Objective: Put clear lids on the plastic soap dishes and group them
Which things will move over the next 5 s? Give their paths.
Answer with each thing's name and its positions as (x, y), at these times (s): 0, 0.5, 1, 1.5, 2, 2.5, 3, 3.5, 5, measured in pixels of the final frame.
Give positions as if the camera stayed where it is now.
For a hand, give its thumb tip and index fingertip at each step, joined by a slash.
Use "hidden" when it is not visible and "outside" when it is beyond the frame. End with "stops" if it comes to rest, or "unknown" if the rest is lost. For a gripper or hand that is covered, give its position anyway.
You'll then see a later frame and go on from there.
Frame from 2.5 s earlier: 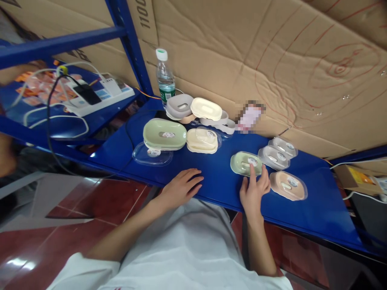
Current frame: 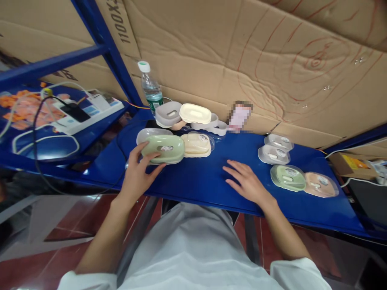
green slotted soap tray: (163, 148) (195, 173) (230, 164) (231, 163) (239, 164) (238, 182) (209, 185) (205, 188) (301, 153)
cream soap dish base: (164, 160) (162, 162) (162, 162) (165, 162) (204, 196) (225, 185) (208, 198) (204, 202) hidden
clear lid with sticker: hidden (196, 174) (200, 179) (200, 178) (219, 157) (219, 157) (219, 157) (236, 171) (302, 150)
left hand: (161, 164)/(158, 156) (189, 185)/(190, 178) (193, 190)/(199, 181) (166, 178)/(171, 172) (199, 210)/(207, 211) (220, 199)/(226, 196) (192, 199)/(199, 192) (194, 201)/(196, 192) (203, 191)/(208, 176)
right hand: (227, 180)/(222, 169) (211, 191)/(206, 174) (240, 180)/(237, 170) (210, 198)/(204, 184) (242, 178)/(241, 169) (243, 203)/(238, 192) (221, 196)/(214, 182) (231, 181)/(235, 167) (289, 160)/(304, 150)

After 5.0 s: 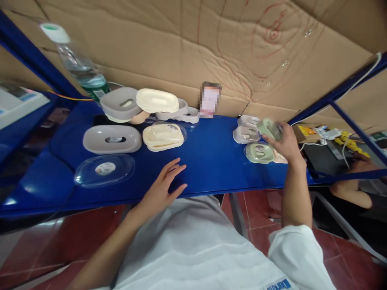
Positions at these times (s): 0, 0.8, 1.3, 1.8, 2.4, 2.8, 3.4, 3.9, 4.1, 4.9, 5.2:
cream soap dish base: (163, 135) (165, 139) (181, 166) (181, 165) (176, 165) (177, 165) (177, 163) (184, 167) (185, 167) hidden hidden
cream soap dish base: (164, 147) (164, 147) (164, 147) (164, 147) (164, 147) (164, 147) (164, 147) (164, 147) (164, 147) (169, 138) (165, 134)
clear lid with sticker: (170, 132) (170, 132) (201, 141) (205, 137) stops
clear lid with sticker: (105, 170) (105, 170) (105, 170) (113, 168) (156, 167) (120, 172) (115, 173) stops
gray slotted soap tray: (112, 139) (112, 139) (112, 139) (112, 139) (112, 139) (112, 139) (133, 138) (181, 156) (183, 154) (181, 161) (182, 162)
left hand: (183, 183)/(186, 167) (172, 161)/(172, 149) (174, 184)/(184, 179) (127, 178)/(119, 161) (152, 172)/(149, 161) (130, 184)/(126, 171) (136, 149)/(136, 146) (179, 174)/(184, 165) (175, 172)/(181, 161) (164, 149)/(167, 144) (161, 146)/(162, 142)
right hand: (261, 137)/(272, 126) (229, 138)/(226, 129) (204, 155)/(199, 140) (191, 173)/(183, 164) (187, 178)/(177, 160) (191, 162)/(183, 155) (188, 174)/(181, 154) (192, 170)/(183, 163) (195, 165)/(185, 159) (197, 160)/(189, 150) (207, 145)/(205, 133)

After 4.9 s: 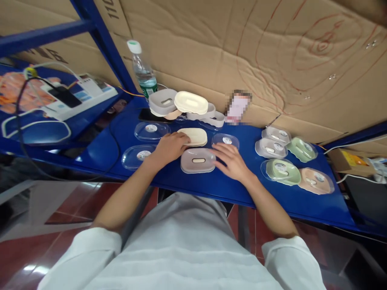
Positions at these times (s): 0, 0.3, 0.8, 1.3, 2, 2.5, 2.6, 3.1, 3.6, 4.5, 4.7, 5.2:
green soap dish with clear lid: (283, 172) (283, 172) (283, 172) (283, 172) (283, 172) (283, 172) (283, 172) (283, 172) (283, 172) (210, 167) (208, 166) (262, 170)
clear lid with sticker: (226, 142) (225, 143) (198, 158) (197, 159) (251, 140) (355, 206) (357, 201) (312, 145) (284, 130) stops
gray slotted soap tray: (198, 160) (199, 161) (197, 163) (197, 163) (247, 143) (353, 209) (355, 203) (311, 147) (282, 132) stops
left hand: (186, 146)/(190, 143) (185, 143)/(186, 140) (188, 174)/(191, 154) (188, 176)/(186, 163) (190, 175)/(192, 156) (191, 176)/(194, 167) (191, 176)/(194, 167) (191, 176)/(195, 167) (191, 176)/(195, 167) (196, 185)/(199, 165) (195, 179)/(198, 164) (160, 165)/(159, 150)
right hand: (213, 162)/(208, 152) (225, 151)/(226, 139) (204, 170)/(199, 156) (204, 175)/(195, 163) (252, 158)/(252, 142) (338, 213)/(371, 209) (341, 204)/(367, 199) (311, 155)/(322, 144) (284, 141)/(294, 127) (214, 179)/(222, 161) (211, 179)/(219, 161) (264, 185)/(276, 172)

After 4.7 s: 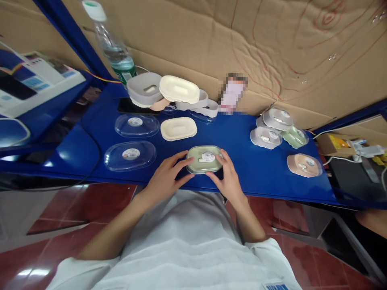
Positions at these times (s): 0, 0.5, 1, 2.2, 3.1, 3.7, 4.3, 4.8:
green soap dish with clear lid: (204, 160) (259, 159) (278, 159) stops
cream soap dish base: (178, 128) (178, 128) (178, 128) (168, 149) (167, 148) (169, 154) (195, 168) (169, 160)
clear lid with sticker: (130, 155) (132, 154) (183, 162) (200, 147) stops
gray slotted soap tray: (196, 101) (196, 101) (196, 101) (193, 105) (200, 112) (198, 171) (211, 165) (220, 162)
left hand: (192, 174)/(194, 159) (152, 163)/(148, 147) (186, 186)/(194, 175) (163, 162)/(165, 155) (162, 162)/(165, 157) (160, 171)/(164, 169) (191, 182)/(195, 180) (165, 173)/(169, 170)
right hand: (208, 173)/(216, 154) (261, 174)/(272, 161) (204, 182)/(199, 167) (200, 105)/(200, 94) (211, 111)/(213, 111) (213, 183)/(203, 181) (207, 182)/(205, 165) (227, 178)/(225, 170)

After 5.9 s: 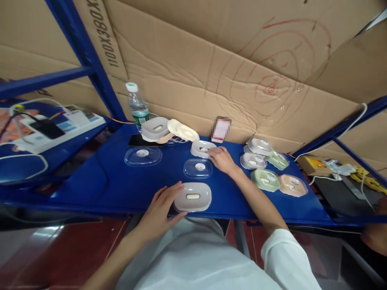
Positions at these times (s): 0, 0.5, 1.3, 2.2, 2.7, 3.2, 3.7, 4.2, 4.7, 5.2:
clear lid with sticker: (198, 168) (198, 168) (181, 180) (188, 180) (253, 154) (259, 155) (261, 155) stops
gray slotted soap tray: (193, 197) (192, 193) (181, 186) (186, 184) (252, 157) (258, 157) (260, 157) stops
gray slotted soap tray: (203, 149) (203, 149) (203, 148) (203, 148) (203, 148) (203, 148) (203, 148) (203, 149) (214, 152) (210, 154)
clear lid with sticker: hidden hidden hidden hidden hidden hidden hidden (202, 156) (197, 164) (176, 154)
left hand: (182, 210)/(183, 187) (184, 207)/(183, 186) (177, 200)/(167, 174) (176, 198)/(172, 178) (176, 199)/(179, 188) (177, 199)/(180, 192) (178, 199)/(181, 193) (186, 163)/(190, 150) (192, 172)/(195, 164) (184, 145)/(189, 136)
right hand: (210, 157)/(204, 151) (211, 158)/(207, 149) (193, 189)/(184, 176) (194, 197)/(186, 183) (256, 169)/(257, 156) (252, 163)/(261, 150) (249, 162)/(257, 149) (207, 163)/(205, 151) (217, 160)/(215, 155) (215, 162)/(212, 158)

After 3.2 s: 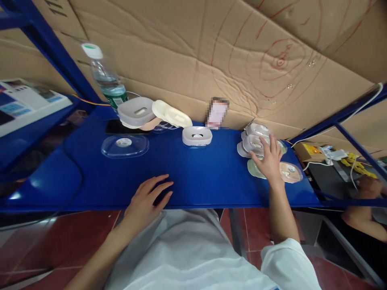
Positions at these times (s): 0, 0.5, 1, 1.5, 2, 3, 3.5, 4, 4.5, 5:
gray slotted soap tray: (197, 135) (197, 135) (197, 136) (210, 139) (205, 142) (202, 143) (200, 144) (200, 146) (197, 149) (193, 149)
clear lid with sticker: hidden hidden (196, 145) (190, 155) (160, 146) (160, 146) (160, 146) (167, 145) (189, 146) (189, 146)
cream soap dish base: (175, 116) (175, 116) (175, 116) (175, 116) (177, 118) (201, 153) (200, 153) (199, 155) (197, 157) (194, 158)
left hand: (169, 193)/(172, 184) (170, 192)/(174, 185) (178, 153)/(182, 138) (185, 162)/(188, 153) (175, 131)/(180, 121) (189, 154)/(193, 138) (188, 155)/(190, 141) (172, 156)/(176, 131) (195, 156)/(199, 142) (188, 154)/(191, 140)
right hand: (251, 152)/(261, 138) (247, 150)/(256, 136) (202, 152)/(199, 138) (213, 149)/(210, 143) (211, 151)/(207, 147) (211, 153)/(205, 149) (205, 157)/(201, 151) (208, 156)/(204, 148) (202, 161)/(203, 141) (205, 157)/(203, 142)

